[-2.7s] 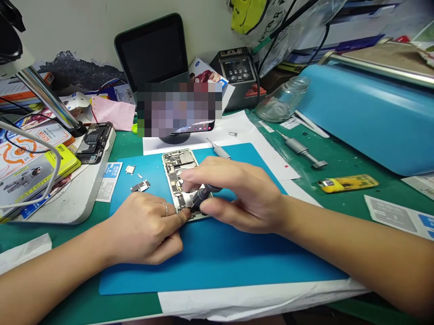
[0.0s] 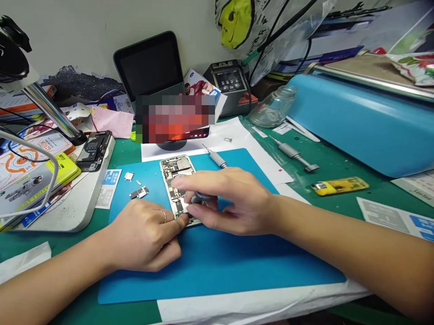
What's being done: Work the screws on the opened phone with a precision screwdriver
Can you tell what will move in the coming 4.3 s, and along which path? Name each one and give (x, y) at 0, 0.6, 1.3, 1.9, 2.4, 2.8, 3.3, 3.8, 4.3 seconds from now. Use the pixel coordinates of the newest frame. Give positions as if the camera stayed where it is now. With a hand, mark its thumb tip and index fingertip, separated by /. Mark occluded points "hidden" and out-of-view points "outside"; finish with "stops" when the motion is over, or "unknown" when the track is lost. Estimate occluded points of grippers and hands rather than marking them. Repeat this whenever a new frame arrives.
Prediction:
dark gray precision screwdriver: (200, 198) (200, 199) (200, 198) (199, 198) (226, 140) (217, 156) (216, 155) (180, 209) (179, 210)
left hand: (176, 229)/(182, 232) (179, 229)/(185, 230) (180, 229)/(186, 226) (180, 229)/(185, 228) outside/(267, 321) outside/(265, 310) outside/(260, 300) outside/(256, 299) outside/(255, 300)
right hand: (189, 205)/(173, 195) (193, 203)/(173, 190) (191, 202)/(172, 187) (193, 201)/(174, 183) (215, 136)/(212, 128) (207, 155)/(199, 144) (205, 154)/(202, 134) (180, 219)/(173, 204) (176, 219)/(174, 206)

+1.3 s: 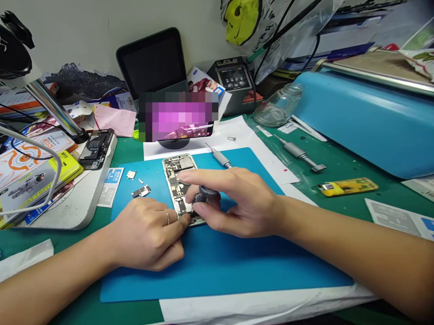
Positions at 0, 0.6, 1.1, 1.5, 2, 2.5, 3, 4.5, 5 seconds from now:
dark gray precision screwdriver: (204, 197) (204, 197) (231, 138) (222, 155) (221, 154) (183, 208) (182, 209) (208, 164) (206, 167)
left hand: (182, 228)/(189, 226) (182, 228)/(188, 227) outside/(272, 324) outside/(270, 312) outside/(264, 302) outside/(260, 301) outside/(260, 301) (176, 195)/(179, 195) (177, 196)/(177, 196)
right hand: (194, 201)/(176, 186) (196, 200)/(178, 181) (219, 134)/(217, 125) (211, 153)/(204, 142) (209, 152)/(207, 131) (183, 218)/(176, 203) (179, 219)/(177, 205) (200, 164)/(214, 143) (199, 166)/(213, 144)

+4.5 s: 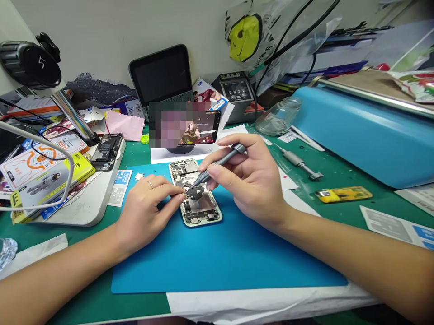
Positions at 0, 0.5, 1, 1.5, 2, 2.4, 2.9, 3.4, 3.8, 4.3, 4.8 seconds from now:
dark gray precision screwdriver: (216, 168) (214, 171) (214, 170) (211, 170) (209, 170) (203, 178) (207, 178) (200, 196) (201, 192) (197, 195) (194, 198)
left hand: (183, 196)/(186, 196) (185, 197)/(184, 197) (183, 197)/(185, 197) (184, 197)/(185, 198) (183, 195)/(184, 199) (187, 195)/(183, 193) (221, 268)/(206, 228) (220, 262)/(197, 221) (219, 263)/(196, 221) (218, 260)/(196, 224) (219, 258)/(195, 225)
right hand: (208, 168)/(221, 149) (207, 169)/(221, 150) (207, 170)/(219, 152) (204, 170)/(216, 151) (202, 178)/(207, 151) (197, 187)/(200, 162) (200, 187)/(204, 156) (195, 206)/(186, 181) (196, 202)/(194, 170) (193, 207)/(185, 178) (195, 207)/(181, 180)

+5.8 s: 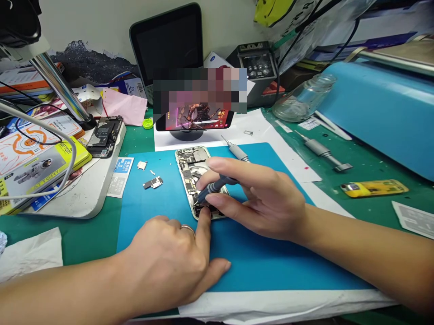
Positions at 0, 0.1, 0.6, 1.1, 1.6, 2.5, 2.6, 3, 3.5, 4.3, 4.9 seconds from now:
dark gray precision screwdriver: (213, 189) (213, 188) (207, 190) (205, 193) (238, 167) (247, 167) (246, 166) (246, 166) (225, 174) (215, 181) (211, 189)
left hand: (229, 258)/(202, 216) (228, 259)/(202, 217) (227, 259)/(201, 216) (227, 260)/(201, 217) (204, 202)/(196, 191) (201, 197)/(194, 198) (201, 197)/(194, 196) (202, 199)/(195, 198) (239, 259)/(219, 219) (235, 253)/(214, 214) (233, 252)/(207, 235)
right hand: (209, 199)/(208, 158) (208, 199)/(207, 158) (200, 203)/(192, 172) (200, 203)/(185, 173) (221, 183)/(256, 133) (225, 186)/(269, 129) (226, 185)/(270, 128) (227, 184)/(264, 125) (212, 188)/(228, 143) (206, 195)/(218, 159) (211, 200)/(186, 194)

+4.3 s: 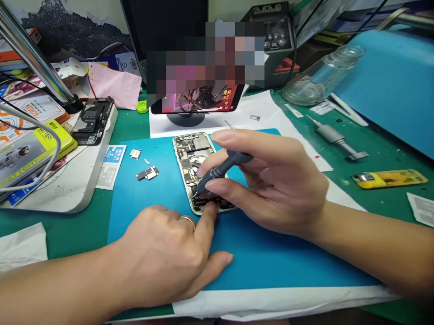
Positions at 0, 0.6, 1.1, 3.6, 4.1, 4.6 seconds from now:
dark gray precision screwdriver: (219, 171) (214, 181) (215, 183) (311, 87) (291, 100) hidden
left hand: (237, 253)/(212, 207) (234, 250)/(204, 229) (235, 248)/(199, 240) unknown
right hand: (206, 188)/(229, 139) (212, 194)/(182, 189) (209, 200)/(181, 174) (338, 61)/outside (286, 92)/(315, 31) unknown

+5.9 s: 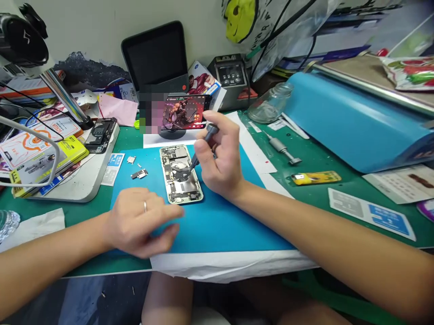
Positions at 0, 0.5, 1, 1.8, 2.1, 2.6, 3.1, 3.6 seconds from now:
dark gray precision screwdriver: (202, 147) (217, 141) (214, 138) (194, 151) (181, 164) (201, 138) (199, 136) (184, 168)
right hand: (199, 147)/(203, 115) (213, 141)/(219, 105) (212, 140)/(217, 108) (202, 149)/(196, 129) (194, 172)/(180, 148) (205, 130)/(196, 121) (195, 145)/(183, 118) (184, 180)/(169, 153)

